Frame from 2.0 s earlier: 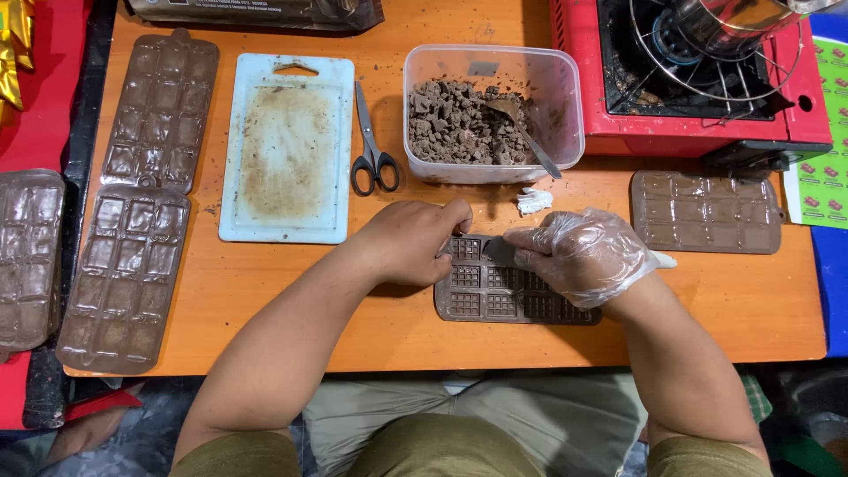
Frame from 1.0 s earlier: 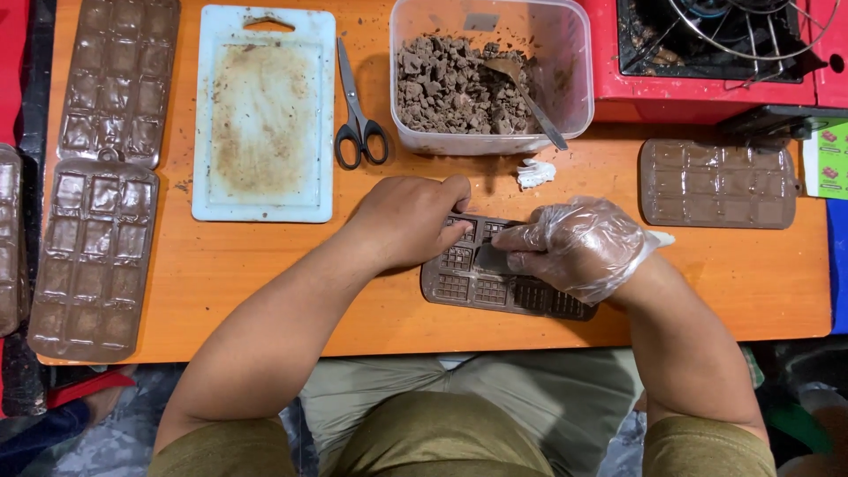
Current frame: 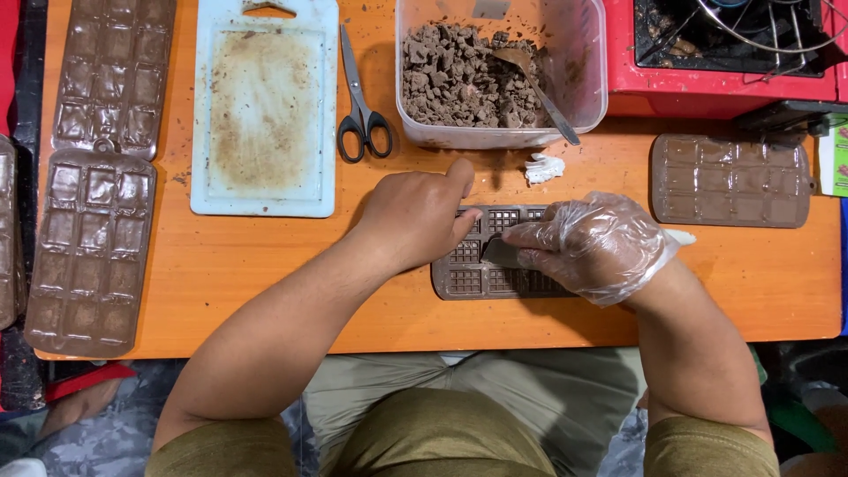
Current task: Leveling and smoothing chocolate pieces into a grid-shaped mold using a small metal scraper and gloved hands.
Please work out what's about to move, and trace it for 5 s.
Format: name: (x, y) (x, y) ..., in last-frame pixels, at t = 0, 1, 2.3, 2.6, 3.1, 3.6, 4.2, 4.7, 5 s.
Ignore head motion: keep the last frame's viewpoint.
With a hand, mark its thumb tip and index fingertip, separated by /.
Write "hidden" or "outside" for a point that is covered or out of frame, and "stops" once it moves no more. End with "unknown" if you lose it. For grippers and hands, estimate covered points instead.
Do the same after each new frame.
metal spatula with white handle: (583, 246) (582, 249) (580, 255) (582, 253) (570, 256) (579, 256) (567, 257) stops
left hand: (469, 218)/(456, 199) (466, 226)/(454, 218) (458, 267)/(459, 220) (449, 286)/(457, 220) stops
right hand: (524, 253)/(518, 241) (520, 260)/(512, 242) (520, 254)/(504, 238) (521, 258)/(505, 242) (508, 261)/(493, 243) (520, 264)/(510, 246) (503, 263)/(489, 246) (496, 261)/(479, 244) (503, 267)/(483, 249)

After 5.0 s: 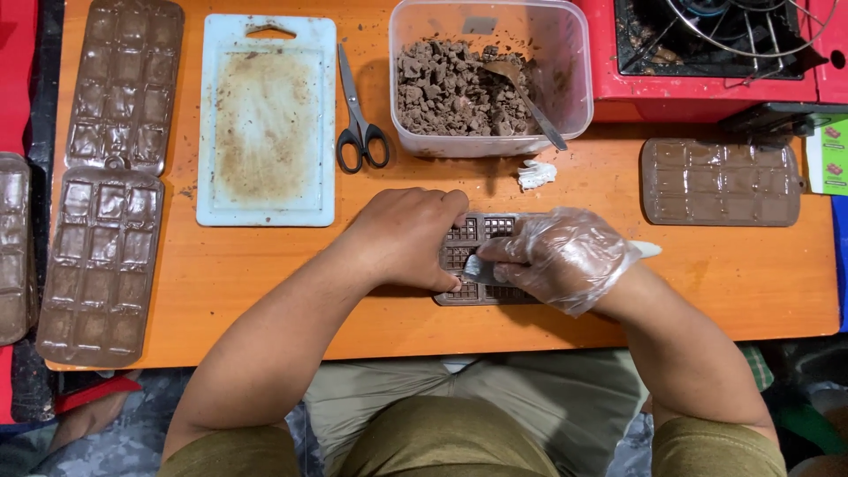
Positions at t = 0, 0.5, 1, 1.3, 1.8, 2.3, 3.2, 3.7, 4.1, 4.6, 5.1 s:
metal spatula with white handle: (560, 260) (579, 255) (577, 255) (579, 255) (577, 261) (575, 265) (584, 250) (582, 254) (581, 258) (568, 260) (607, 214)
left hand: (449, 291)/(455, 226) (450, 290)/(454, 226) (450, 293)/(455, 227) (451, 291)/(453, 226) (449, 291)/(454, 226) (448, 290)/(455, 227) (448, 289)/(454, 227) (449, 290)/(452, 227) (449, 291)/(454, 226) (460, 291)/(455, 228) (455, 169)/(444, 137)
right hand: (499, 269)/(480, 253) (511, 257)/(495, 239) (519, 266)/(506, 252) (520, 266)/(506, 251) (518, 269)/(504, 254) (518, 272)/(504, 256) (522, 266)/(510, 249) (525, 266)/(512, 247) (524, 266)/(512, 247) (535, 245)/(521, 230) (583, 208)/(581, 164)

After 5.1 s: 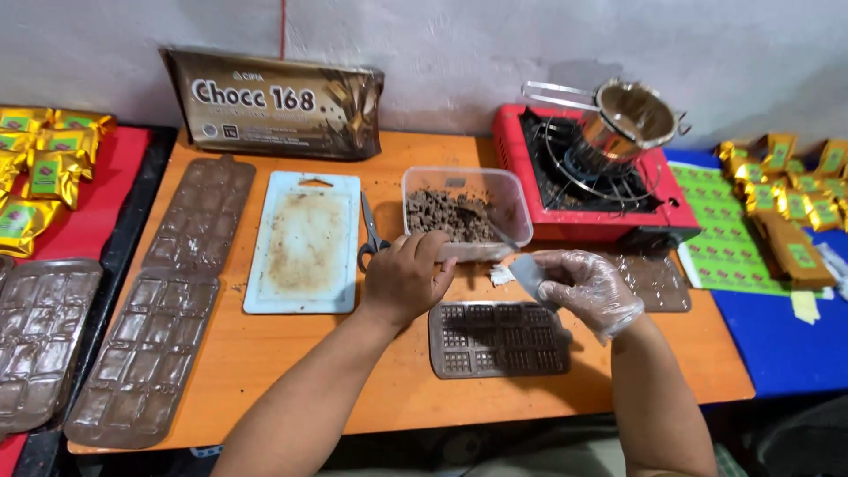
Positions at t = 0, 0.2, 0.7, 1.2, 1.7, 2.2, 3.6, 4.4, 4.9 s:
metal spatula with white handle: (556, 294) (551, 259) (551, 267) (570, 297) (553, 265) (585, 270) (576, 299) (565, 305) (558, 306)
left hand: (451, 262)/(443, 240) (450, 256)/(440, 231) (445, 247)/(439, 241) (447, 245)/(439, 241) (446, 247)/(438, 243) (449, 251)/(440, 235) (470, 331)/(473, 310) stops
right hand: (539, 291)/(533, 261) (526, 251)/(526, 227) (478, 248)/(510, 260) (494, 269)/(521, 284) (463, 245)/(499, 260) (514, 240)/(548, 255) (519, 304)/(519, 303) (510, 314)/(513, 300) (503, 312)/(508, 303)

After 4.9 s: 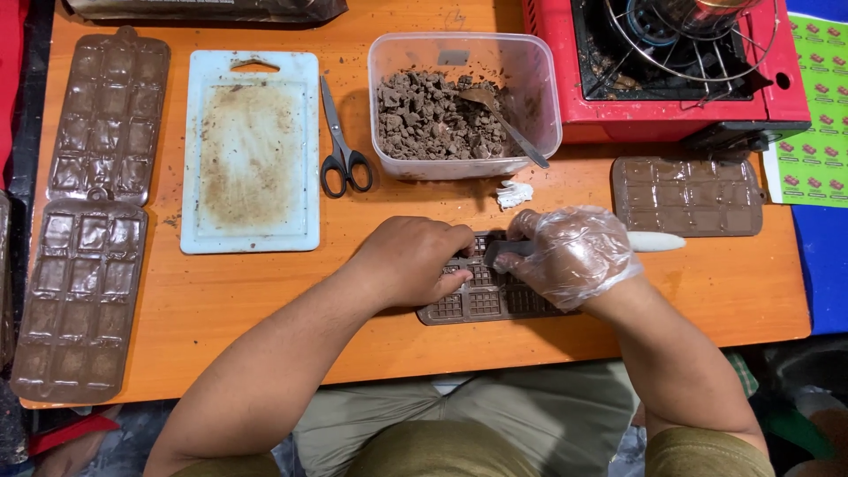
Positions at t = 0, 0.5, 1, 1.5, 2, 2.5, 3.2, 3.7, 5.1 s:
metal spatula with white handle: (583, 246) (574, 248) (580, 247) (576, 249) (569, 249) (573, 249) (561, 250) (603, 232) (598, 233)
left hand: (461, 278)/(464, 252) (460, 279)/(462, 250) (459, 280)/(463, 250) (460, 280)/(459, 238) (459, 280)/(459, 232) (459, 281)/(460, 233) (459, 280)/(460, 233) (461, 276)/(472, 240) (463, 279)/(478, 239)
right hand: (508, 253)/(517, 238) (498, 257)/(509, 239) (504, 254)/(516, 239) (502, 255)/(511, 238) (496, 259)/(506, 240) (496, 254)/(509, 237) (486, 252)/(499, 238) (528, 229)/(537, 218) (518, 237)/(524, 228)

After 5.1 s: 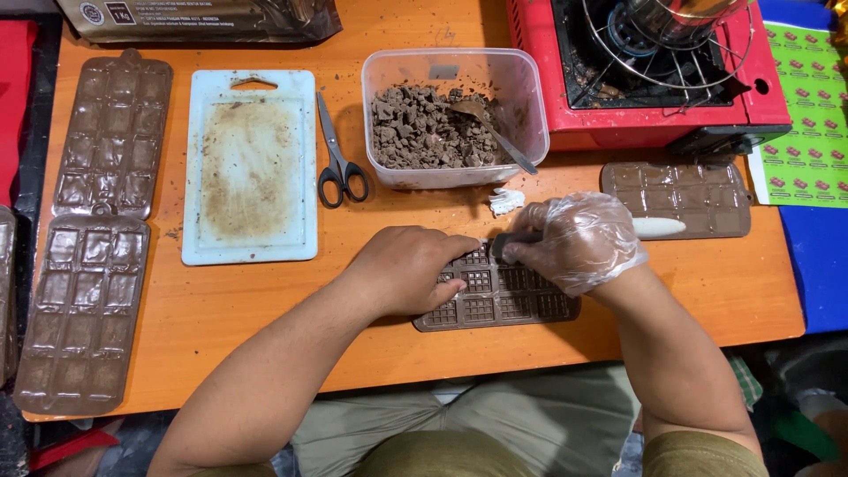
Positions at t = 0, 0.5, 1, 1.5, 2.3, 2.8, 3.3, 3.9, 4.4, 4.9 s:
left hand: (458, 284)/(471, 245) (456, 289)/(455, 241) (456, 289)/(455, 241) (459, 286)/(473, 252) (458, 287)/(473, 253) (459, 287)/(472, 252) (458, 287)/(471, 251) (456, 289)/(459, 249) stops
right hand: (510, 243)/(516, 234) (512, 235)/(521, 224) (513, 238)/(521, 229) (513, 248)/(516, 237) (516, 245)/(518, 234) (517, 243)/(518, 231) (517, 245)/(519, 234) (521, 229)/(527, 222) (515, 237)/(527, 230) (512, 231)/(524, 222)

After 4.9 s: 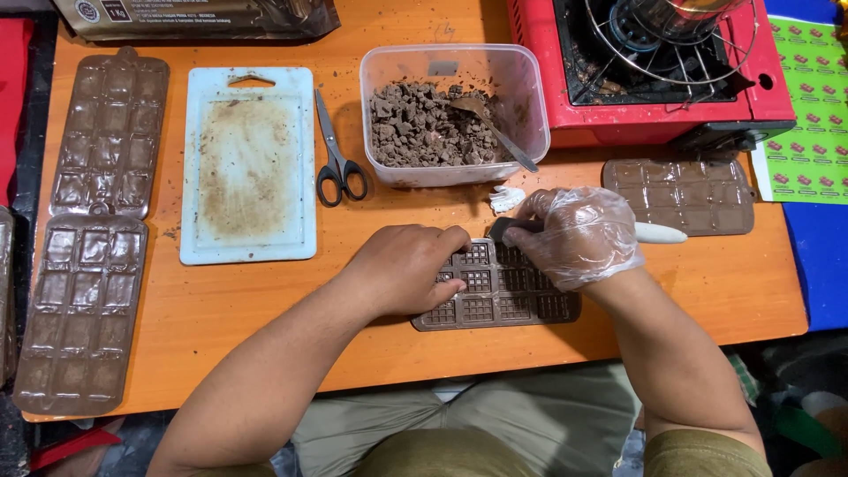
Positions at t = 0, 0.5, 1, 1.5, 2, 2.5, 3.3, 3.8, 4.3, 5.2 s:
metal spatula with white handle: (587, 232) (587, 234) (581, 244) (579, 254) stops
right hand: (513, 229)/(525, 219) (512, 234)/(521, 227) (505, 257)/(515, 251) (507, 273)/(516, 268) (515, 285)/(528, 274) (509, 278)/(528, 270) (527, 283)/(525, 273) (508, 283)/(523, 271) stops

